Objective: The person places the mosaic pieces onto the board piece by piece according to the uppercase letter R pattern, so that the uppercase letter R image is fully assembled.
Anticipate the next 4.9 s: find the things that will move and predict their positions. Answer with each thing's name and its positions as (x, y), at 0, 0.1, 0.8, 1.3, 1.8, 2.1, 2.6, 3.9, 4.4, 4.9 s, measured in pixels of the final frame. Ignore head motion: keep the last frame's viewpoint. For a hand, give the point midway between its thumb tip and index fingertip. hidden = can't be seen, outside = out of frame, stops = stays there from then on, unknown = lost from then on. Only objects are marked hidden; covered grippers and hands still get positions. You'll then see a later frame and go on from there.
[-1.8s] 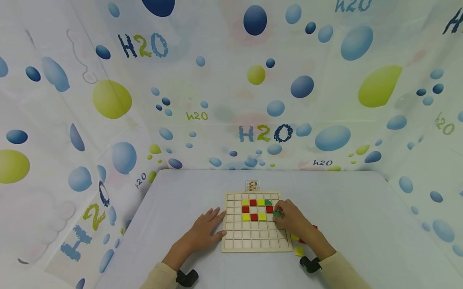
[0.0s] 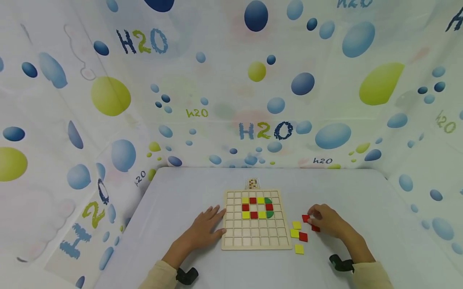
red square tile: (305, 218) (306, 218) (288, 206) (250, 219) (245, 224) stops
yellow square tile: (297, 225) (297, 225) (297, 225) (297, 225) (297, 225) (297, 225) hidden (290, 220) (262, 222) (254, 223)
right hand: (302, 220) (300, 219) (280, 207) (243, 221) (238, 226) (239, 226) (277, 220) (282, 223) (254, 223) (247, 225)

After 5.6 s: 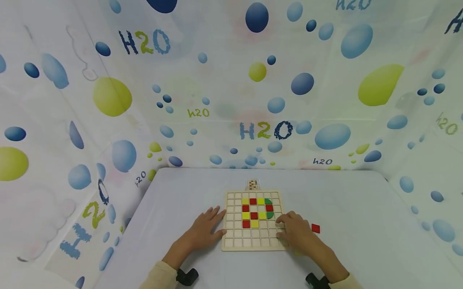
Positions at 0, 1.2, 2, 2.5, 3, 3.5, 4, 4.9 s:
yellow square tile: hidden (293, 228) (257, 230) (245, 236) (246, 233) stops
red square tile: (303, 237) (303, 237) (303, 237) (303, 237) (303, 237) (303, 237) (300, 232) (296, 225)
right hand: (270, 230) (285, 230) (249, 233) (239, 239) (240, 237) (241, 236) (275, 233) (289, 227)

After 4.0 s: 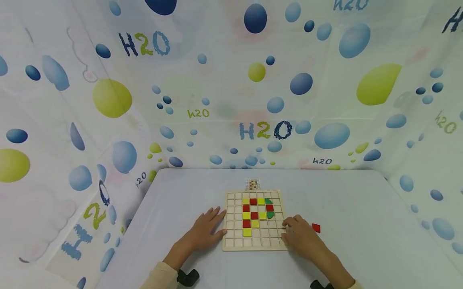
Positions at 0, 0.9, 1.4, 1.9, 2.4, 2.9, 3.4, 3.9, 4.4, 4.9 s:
red square tile: (300, 231) (296, 224) (274, 225) (246, 243) (245, 245) (246, 242) stops
red square tile: (316, 228) (316, 228) (316, 228) (316, 228) (316, 228) (316, 228) (316, 228) (315, 226) (305, 223) (296, 228)
right hand: (276, 233) (289, 226) (267, 227) (240, 244) (238, 248) (242, 245) (256, 240) (310, 226) (298, 225) (288, 230)

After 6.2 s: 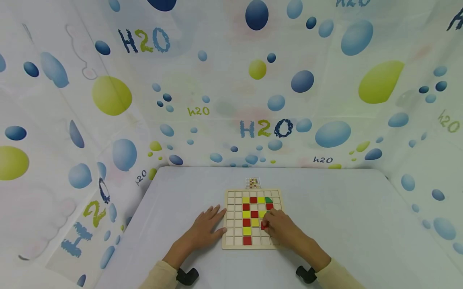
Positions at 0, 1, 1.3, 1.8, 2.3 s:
yellow square tile: hidden hidden (298, 247) (304, 241) (299, 229)
right hand: (259, 229) (263, 235) (286, 244) (297, 243) (293, 232)

